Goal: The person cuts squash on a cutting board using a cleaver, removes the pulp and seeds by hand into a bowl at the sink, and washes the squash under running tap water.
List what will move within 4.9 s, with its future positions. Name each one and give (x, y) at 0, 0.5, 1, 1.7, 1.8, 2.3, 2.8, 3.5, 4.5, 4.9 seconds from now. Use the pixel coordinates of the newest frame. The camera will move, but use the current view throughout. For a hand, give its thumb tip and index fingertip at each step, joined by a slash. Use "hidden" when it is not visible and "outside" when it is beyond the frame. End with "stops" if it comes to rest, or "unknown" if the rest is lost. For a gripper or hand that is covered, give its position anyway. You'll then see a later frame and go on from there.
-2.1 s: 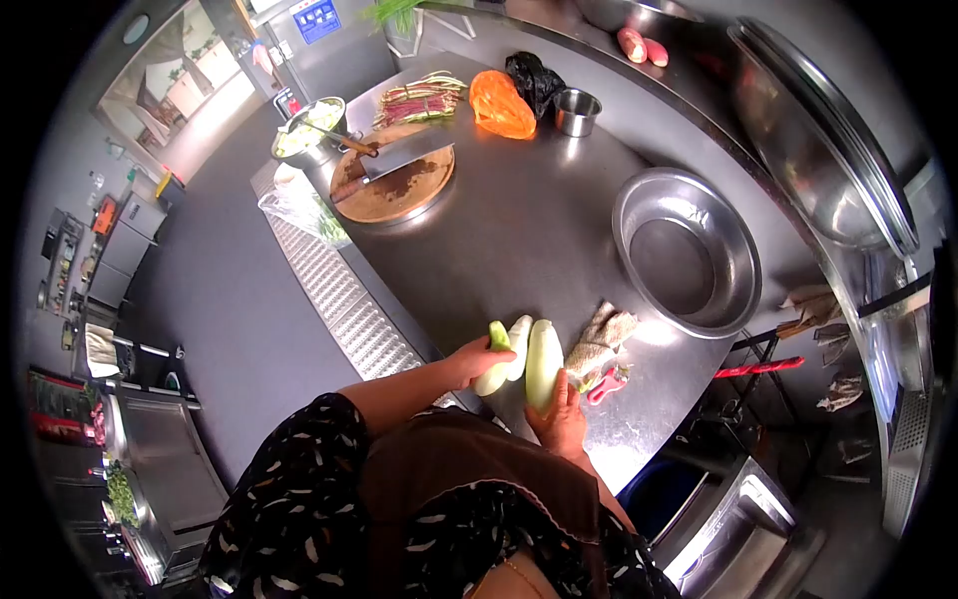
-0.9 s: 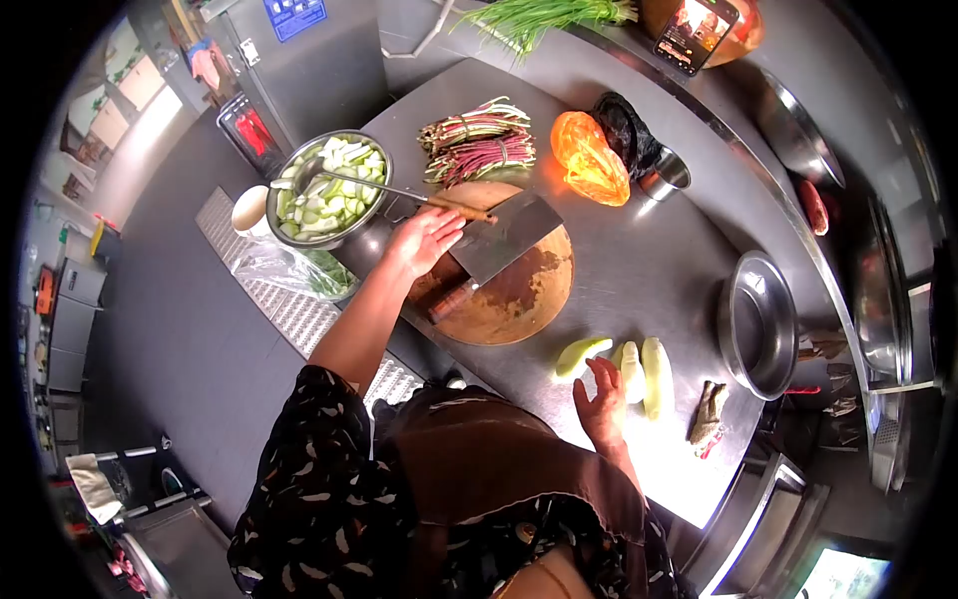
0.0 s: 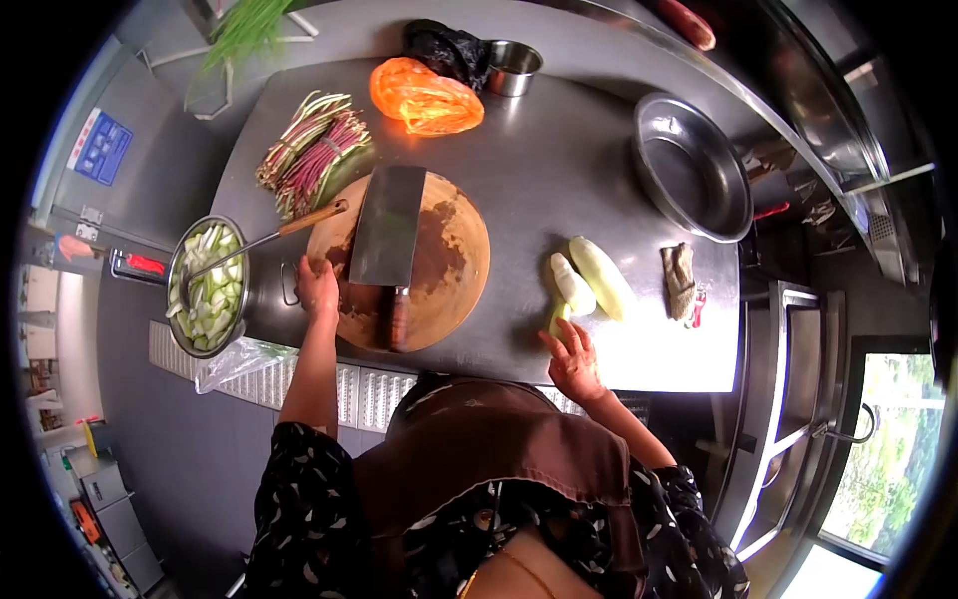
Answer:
cleaver with wooden handle: (389, 235) (389, 235) (389, 235) (439, 221) (455, 222) (515, 247) (483, 243) (519, 239) (521, 243) (576, 231)
round wooden cutting board: (400, 261) (451, 248) stops
large peeled pale squash: (600, 276) (600, 276) (601, 274) (428, 293) (426, 280) (450, 256) (443, 261) (440, 261) (439, 294) (488, 267)
curved green peeled squash: (558, 319) (653, 269) stops
left hand: (325, 260)/(305, 256) (399, 307)/(380, 297) (560, 314)/(552, 297) (438, 324)/(419, 277) (426, 319)/(405, 268) (438, 285)/(429, 249) (441, 286)/(435, 248) (420, 272)/(412, 248) (418, 320)/(427, 269) (466, 266)/(498, 250)
right hand: (558, 356)/(545, 333) (653, 284)/(658, 258) (605, 294)/(611, 256) (494, 271)/(502, 248) (510, 284)/(514, 274) (551, 337)/(559, 306) (518, 314)/(524, 298) (544, 313)/(543, 301) (549, 308)/(544, 310) (588, 308)/(586, 307)

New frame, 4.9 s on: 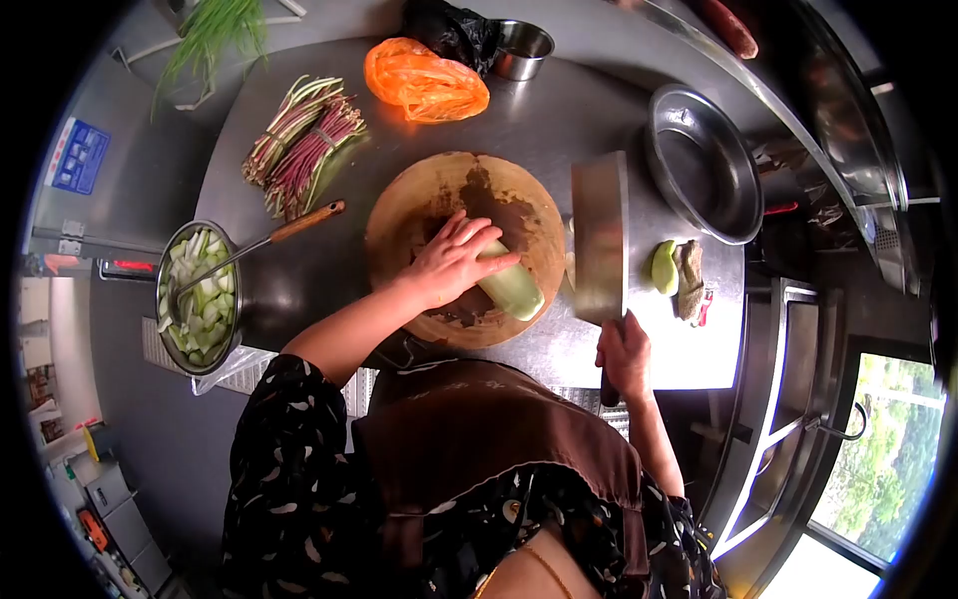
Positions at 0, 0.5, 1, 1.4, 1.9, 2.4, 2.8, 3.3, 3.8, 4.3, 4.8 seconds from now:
cleaver with wooden handle: (600, 247) (543, 277) (522, 274) (502, 249) (489, 244) (488, 265) (601, 266) (646, 294) (665, 299) (687, 307) (690, 290)
large peeled pale squash: (501, 276) (495, 271) (492, 271) (493, 273) (492, 278) (485, 285) (464, 292) (492, 287) (503, 284) (476, 196) (473, 235)
long pale squash half: hidden hidden hidden hidden hidden (512, 256) (512, 256) (530, 253) (535, 258) (524, 175) (488, 183)
small white peeled squash: (585, 284) (585, 284) (585, 284) (585, 284) (585, 284) (585, 284) (585, 284) (585, 284) (585, 284) (585, 284) (566, 331)
left hand: (477, 275)/(513, 260) (490, 302)/(486, 263) (489, 299)/(481, 263) (490, 300)/(483, 261) (492, 302)/(483, 265) (485, 307)/(476, 273) (444, 316)/(447, 294) (493, 310)/(555, 263) (500, 299)/(551, 239) (539, 238)/(576, 186) (553, 343)/(582, 314)
right hand: (606, 323)/(604, 321) (596, 366)/(593, 340) (588, 359)/(584, 341) (562, 320)/(570, 322) (531, 302)/(541, 303) (536, 319)/(545, 321) (599, 333)/(596, 348) (629, 355)/(621, 364) (645, 358)/(637, 369) (663, 365)/(655, 374) (669, 352)/(662, 361)

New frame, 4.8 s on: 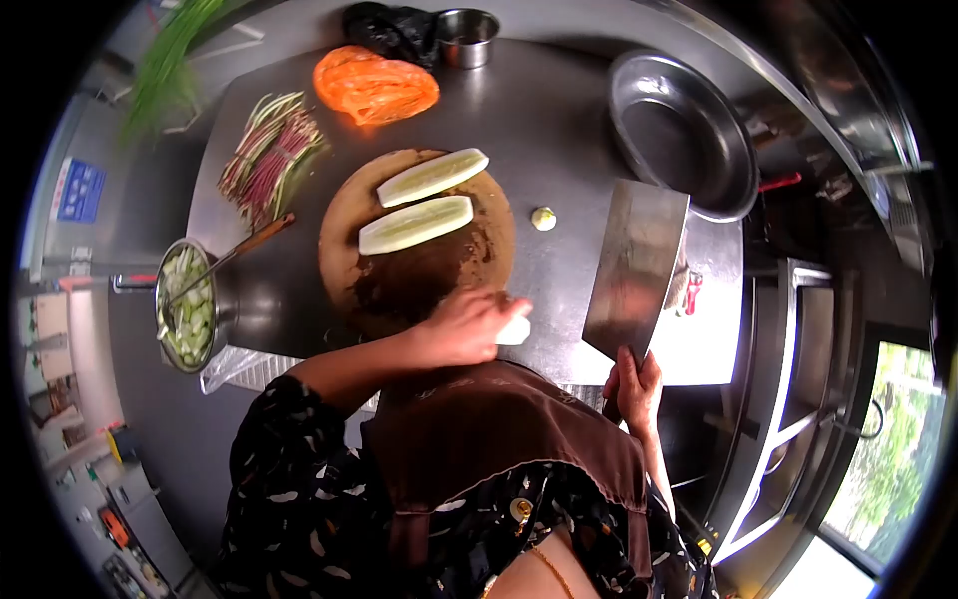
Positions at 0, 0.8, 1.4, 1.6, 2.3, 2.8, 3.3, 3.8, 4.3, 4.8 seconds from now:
cleaver with wooden handle: (636, 277) (394, 312) (385, 307) (354, 291) (511, 237) (728, 320) (715, 286) (485, 274) (419, 322) (413, 334)
small white peeled squash: (506, 326) (382, 297) (381, 295) (384, 295) (414, 283) (404, 268) stops
curved green peeled squash: (640, 252) (640, 252) (640, 252) (640, 252) (640, 252) (640, 252) (614, 289) (404, 325) stops
left hand: (488, 339)/(518, 308) (389, 327)/(374, 311) (388, 324)/(373, 303) (385, 328)/(374, 311) (406, 317)/(414, 267) (619, 278)/(642, 262) (607, 311)/(621, 267) (402, 348)/(404, 311) (412, 349)/(396, 334) (415, 349)/(397, 337)
right hand: (622, 349)/(617, 358) (475, 354)/(480, 345) (454, 348)/(467, 344) (418, 325)/(429, 318) (531, 327)/(536, 335) (685, 382)/(673, 391) (690, 356)/(684, 364) (546, 334)/(551, 333) (503, 360)/(507, 347) (492, 361)/(504, 352)

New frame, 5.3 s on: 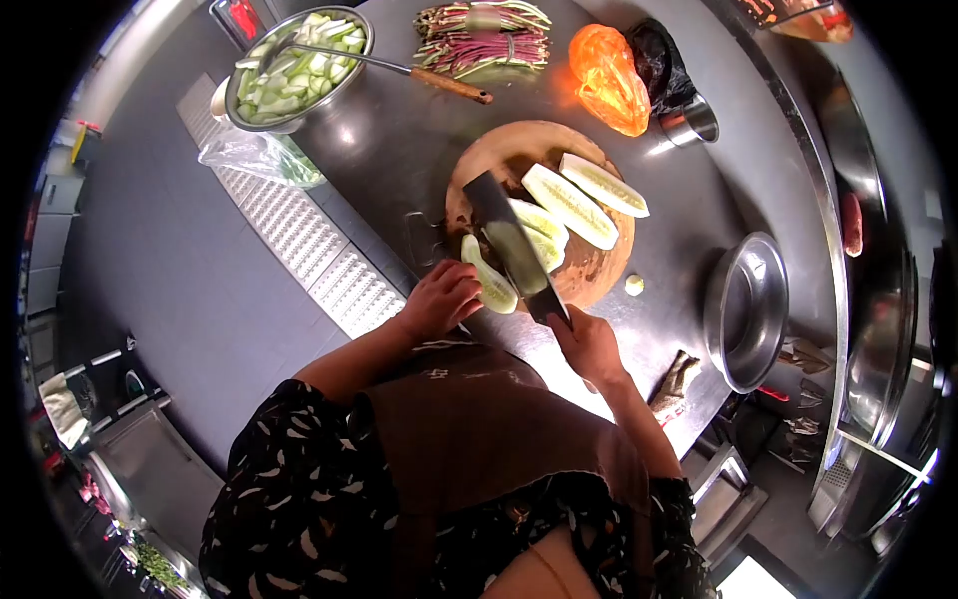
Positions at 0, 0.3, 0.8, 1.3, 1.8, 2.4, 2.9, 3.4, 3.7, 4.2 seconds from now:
cleaver with wooden handle: (512, 247) (615, 263) (632, 376) (633, 362) stops
curved green peeled squash: (488, 277) (488, 280) (534, 285) (535, 286) (546, 290) (540, 290) (534, 292) (548, 307) (568, 303) (608, 353)
curved green squash half: hidden (519, 256) (519, 256) (519, 256) (519, 256) (519, 256) (526, 263) (532, 265) (550, 265) (590, 295)
small round squash end: (633, 285) (633, 285) (633, 285) (633, 285) (633, 285) (625, 287) (618, 302) (601, 373) (612, 376) (633, 382)
left hand: (477, 307)/(477, 290) (472, 304)/(477, 293) (529, 313)/(528, 296) (532, 313)/(527, 307) (538, 315)/(532, 314) (526, 307)/(560, 269) (527, 303)/(535, 270) (547, 321)/(548, 304) (575, 295)/(565, 309) (617, 335)/(604, 349)
right hand: (550, 320)/(560, 324) (613, 348)/(621, 335) (619, 436)/(631, 429) (616, 423)/(626, 418) (620, 389)/(627, 385) (616, 296)/(632, 285) (608, 310)/(620, 297) (615, 349)/(604, 359) (618, 342)/(601, 339) (656, 362)/(637, 352)

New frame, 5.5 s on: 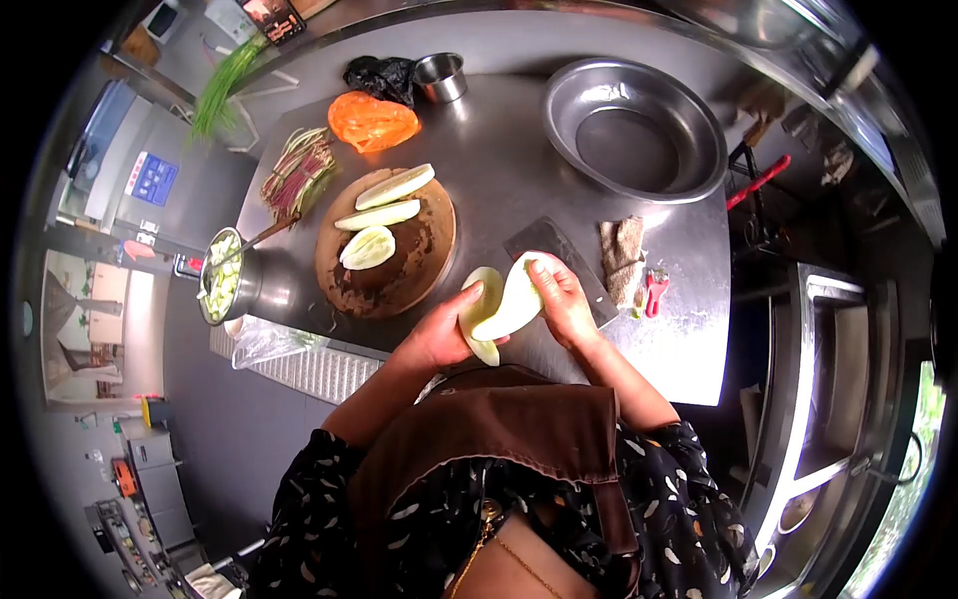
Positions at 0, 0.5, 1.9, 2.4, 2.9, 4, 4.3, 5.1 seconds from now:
curved green peeled squash: (513, 298) (536, 479) outside (792, 578) (802, 573) (775, 579) (778, 582) (783, 580)
curved green squash half: (479, 311) (515, 500) outside (791, 568) (804, 569) (777, 581) stops
left hand: (473, 283)/(499, 285) (520, 461)/(553, 467) (761, 595)/outside (807, 561)/(796, 567) (815, 567)/(814, 564) (787, 580)/(786, 578) stops
right hand: (530, 267)/(516, 262) (583, 472)/(564, 457) outside/(763, 593) (789, 591)/(789, 586) (799, 578)/(798, 572) (773, 579)/(773, 572) (780, 580)/(778, 573) (787, 577)/(781, 569)

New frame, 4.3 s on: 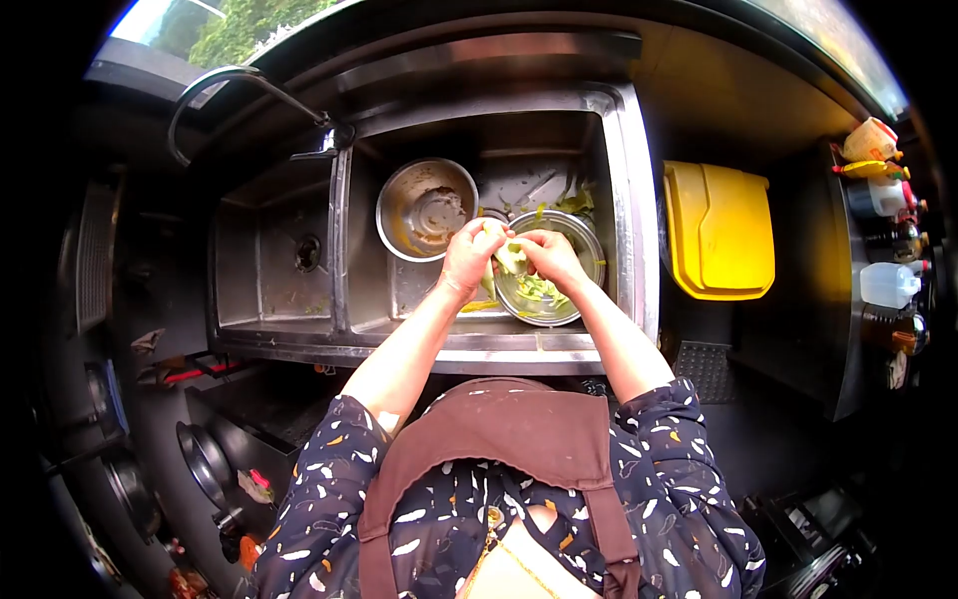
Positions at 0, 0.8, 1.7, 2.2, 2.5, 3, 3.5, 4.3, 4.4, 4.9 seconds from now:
curved green peeled squash: (510, 256) (504, 245) (507, 243) (511, 245) (504, 250) (503, 250) (504, 255) (438, 236) (417, 262) (472, 299)
curved green squash half: (486, 277) (483, 276) (486, 269) (490, 276) (480, 274) (481, 277) (478, 279) (477, 283) (491, 266) (481, 253)
left hand: (501, 236)/(504, 230) (487, 238)/(491, 233) (487, 226)/(491, 219) (497, 233)/(500, 226) (483, 231)/(486, 223) (485, 235)/(487, 227) (471, 235)/(477, 227) (388, 218)/(402, 216) (377, 218)/(387, 229) (448, 236)/(489, 239)
right hand: (516, 243)/(512, 242) (488, 246)/(510, 227) (523, 245)/(518, 217) (514, 246)/(517, 233) (523, 247)/(522, 237) (526, 244)/(536, 244) (538, 240)/(541, 246) (498, 291)/(499, 299) (512, 280)/(511, 288) (494, 275)/(489, 285)

